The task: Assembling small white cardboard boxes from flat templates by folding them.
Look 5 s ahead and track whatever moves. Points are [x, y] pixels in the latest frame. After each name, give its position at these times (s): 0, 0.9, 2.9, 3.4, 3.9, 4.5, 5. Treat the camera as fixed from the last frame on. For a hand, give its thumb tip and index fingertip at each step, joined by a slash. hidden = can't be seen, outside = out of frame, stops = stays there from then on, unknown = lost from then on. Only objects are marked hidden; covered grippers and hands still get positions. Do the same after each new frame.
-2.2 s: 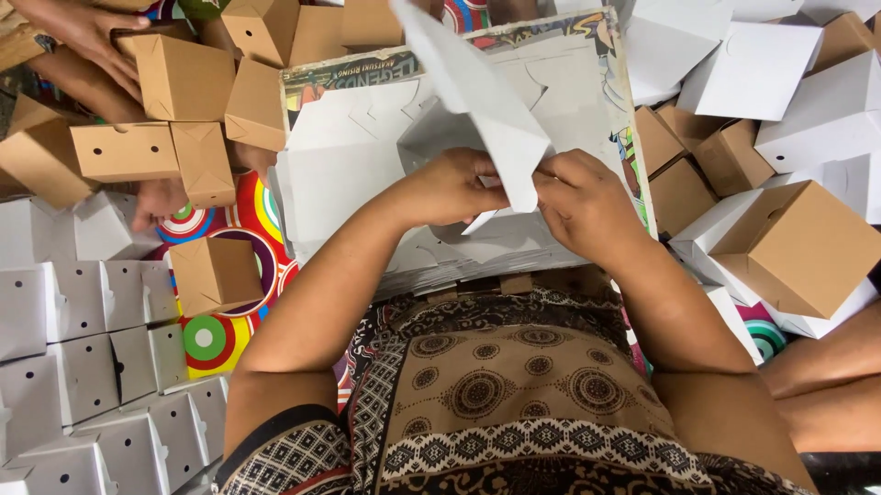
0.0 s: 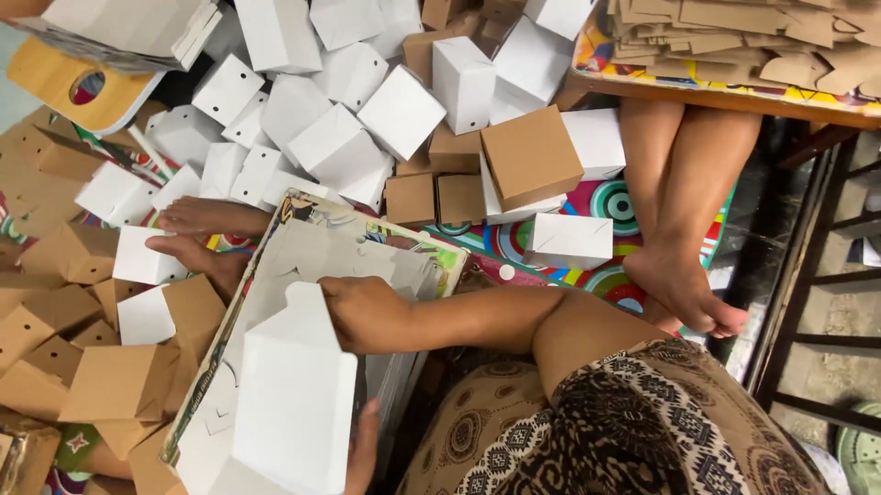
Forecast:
white cardboard box: [296, 399] [300, 396] hidden hidden [299, 387] stops
right hand: [323, 322]/[328, 314] [336, 346]/[340, 344] [398, 296]/[397, 281] [400, 291]/[398, 276] [407, 294]/[399, 277] [414, 289]/[403, 270] [420, 288]/[410, 270]

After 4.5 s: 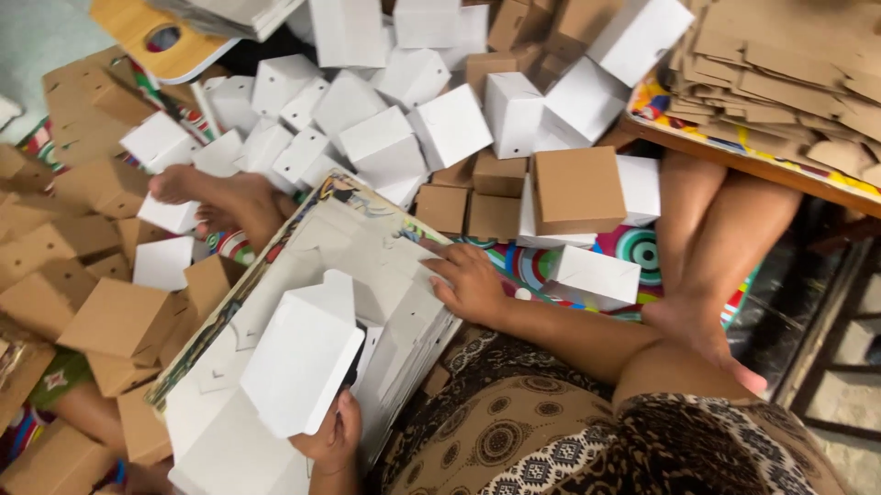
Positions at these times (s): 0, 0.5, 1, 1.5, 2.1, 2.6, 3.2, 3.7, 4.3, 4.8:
white cardboard box: [310, 355] [312, 355] [313, 351] [316, 347] [317, 350] [298, 348] [298, 348] [298, 348] [294, 341] [301, 346]
left hand: [336, 394]/[338, 388] [342, 388]/[345, 383] [344, 386]/[344, 378] [345, 386]/[346, 378] [348, 384]/[351, 378] [396, 435]/[356, 381] [88, 436]/[62, 419] [287, 446]/[229, 412] [262, 398]/[235, 384] [259, 401]/[227, 390]
right hand: [433, 281]/[425, 261] [439, 280]/[432, 262] [439, 277]/[432, 259] [440, 277]/[433, 258] [443, 275]/[435, 258] [444, 271]/[434, 260] [436, 270]/[427, 259] [390, 274]/[359, 254] [324, 287]/[323, 293] [334, 287]/[336, 296]

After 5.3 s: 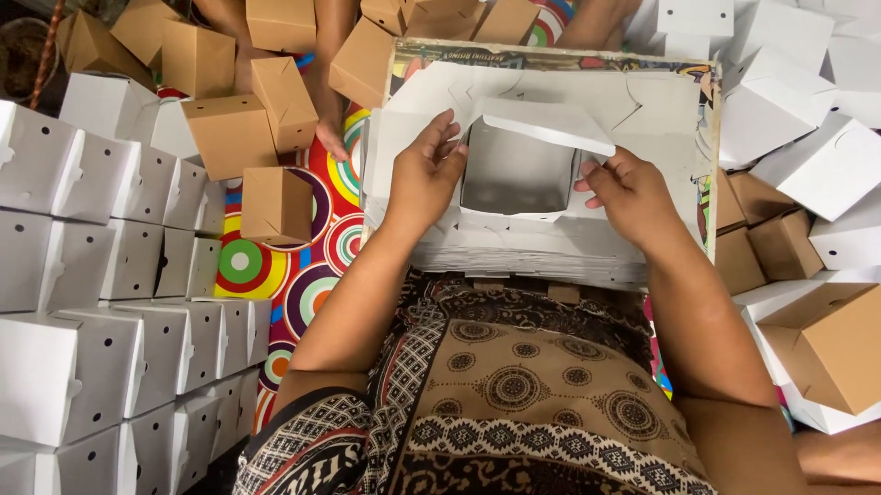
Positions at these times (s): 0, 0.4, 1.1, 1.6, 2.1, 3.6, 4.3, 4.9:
white cardboard box: [633, 124] [633, 124] [633, 124] [633, 124] [633, 124] [633, 124] [547, 160] [554, 162]
left hand: [460, 149]/[449, 113] [462, 155]/[466, 130] [458, 155]/[462, 132] [471, 151]/[475, 128] [470, 168]/[463, 137] [484, 209]/[483, 161] [529, 250]/[534, 228] [535, 223]/[539, 221]
right hand: [588, 165]/[579, 162] [589, 169]/[576, 171] [588, 163]/[576, 157] [582, 165]/[568, 158] [570, 166]/[572, 142] [580, 175]/[589, 146] [673, 257]/[667, 232] [700, 224]/[697, 221]

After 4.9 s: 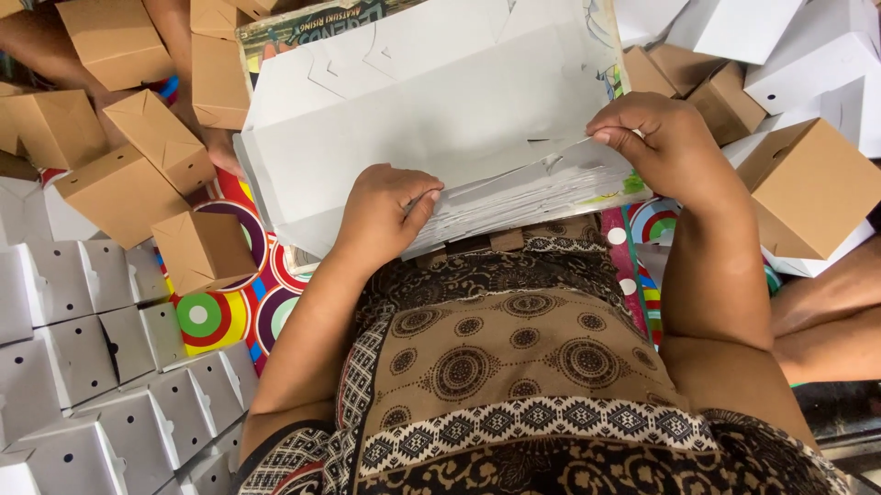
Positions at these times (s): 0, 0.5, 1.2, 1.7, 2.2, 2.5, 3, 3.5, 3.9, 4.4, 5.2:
white cardboard box: [434, 124] [401, 128] [394, 129] [406, 105] [398, 98] [405, 106] [421, 104] [420, 90] [464, 100] [461, 96] [478, 80]
left hand: [435, 195]/[439, 191] [395, 161]/[401, 160] [433, 159]/[440, 167] [474, 155]/[473, 154] [369, 77]/[376, 75] [393, 103]/[392, 105] [429, 128]/[421, 126] [476, 155]/[460, 103] [414, 198]/[427, 168] [394, 172]/[402, 159] [408, 107]/[419, 113]
right hand: [601, 135]/[596, 132] [608, 175]/[596, 132] [521, 143]/[527, 152] [508, 152]/[497, 157] [470, 191]/[481, 138] [482, 158]/[479, 133] [490, 132]/[468, 131] [503, 83]/[488, 80] [520, 16]/[527, 15] [546, 108]/[543, 107] [559, 55]/[561, 63]

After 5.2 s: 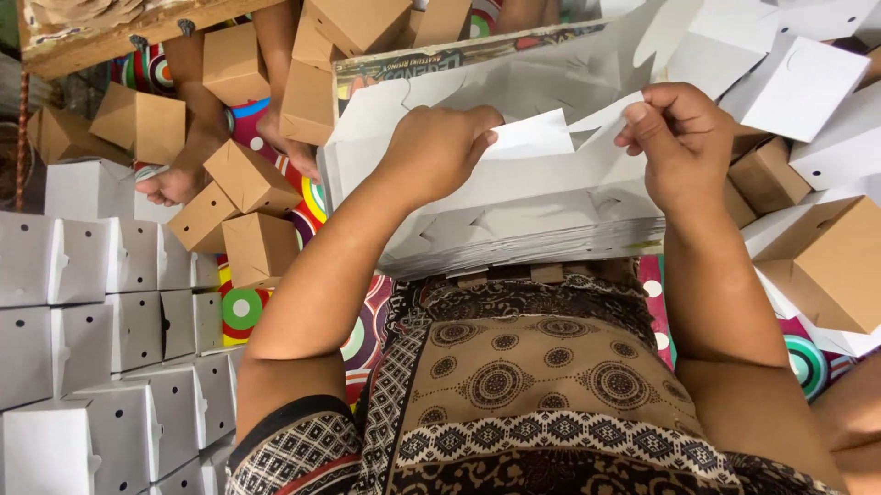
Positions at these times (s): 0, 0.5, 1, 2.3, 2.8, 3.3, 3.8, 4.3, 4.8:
white cardboard box: [551, 117] [555, 108] [566, 106] [482, 127] [468, 139] [458, 89] [477, 112] [491, 124] [487, 139]
left hand: [485, 130]/[493, 137] [524, 163]/[536, 167] [539, 159]/[547, 161] [522, 182]/[507, 181] [519, 131]/[511, 130] [449, 106]/[439, 116] [470, 128]/[468, 125] [502, 137]/[505, 133] [549, 177]/[544, 140]
right hand: [631, 103]/[631, 111] [611, 123]/[611, 131] [613, 132]/[615, 143] [552, 157]/[536, 144] [543, 161]/[525, 146] [527, 195]/[567, 129] [541, 166]/[532, 171] [567, 151]/[550, 151] [562, 135]/[564, 123]

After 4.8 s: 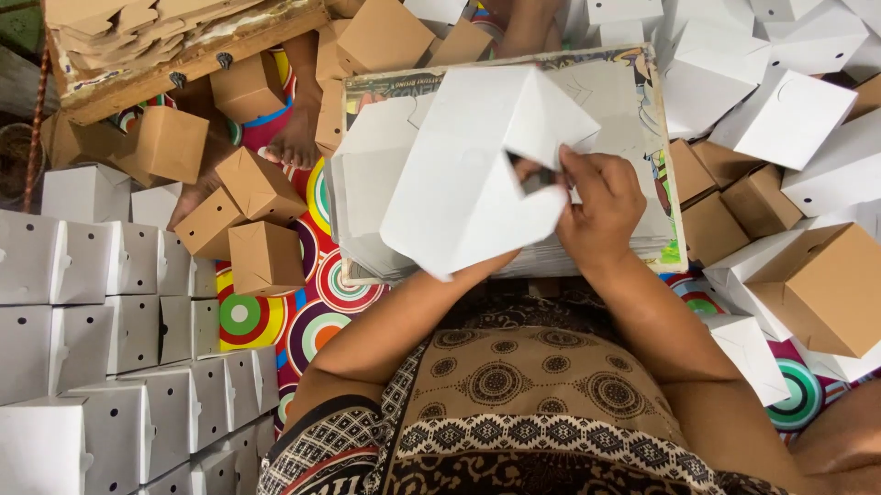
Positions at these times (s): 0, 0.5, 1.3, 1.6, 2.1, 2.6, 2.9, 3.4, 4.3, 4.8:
white cardboard box: [489, 165] [524, 186] [530, 186] [529, 183] [535, 177] [531, 164] [555, 156] [610, 109] outside outside
flat white box template: [372, 172] [372, 172] [372, 172] [372, 172] [372, 172] [372, 172] [372, 172] [372, 172] [482, 181] [475, 184]
left hand: [546, 203]/[542, 168] [487, 209]/[469, 186] [473, 195]/[476, 181] [474, 204]/[463, 175] [509, 221]/[483, 154] [496, 204]/[492, 166] [503, 216]/[499, 168] [529, 264]/[528, 224] [512, 262]/[515, 240] [507, 247]/[514, 239]
right hand: [559, 165]/[561, 154] [597, 174]/[610, 171] [578, 179]/[575, 172] [564, 181]/[579, 172] [581, 183]/[578, 137] [577, 172]/[588, 147] [607, 154]/[610, 133] [799, 111]/[788, 87] [652, 207]/[648, 204] [662, 196]/[659, 191]

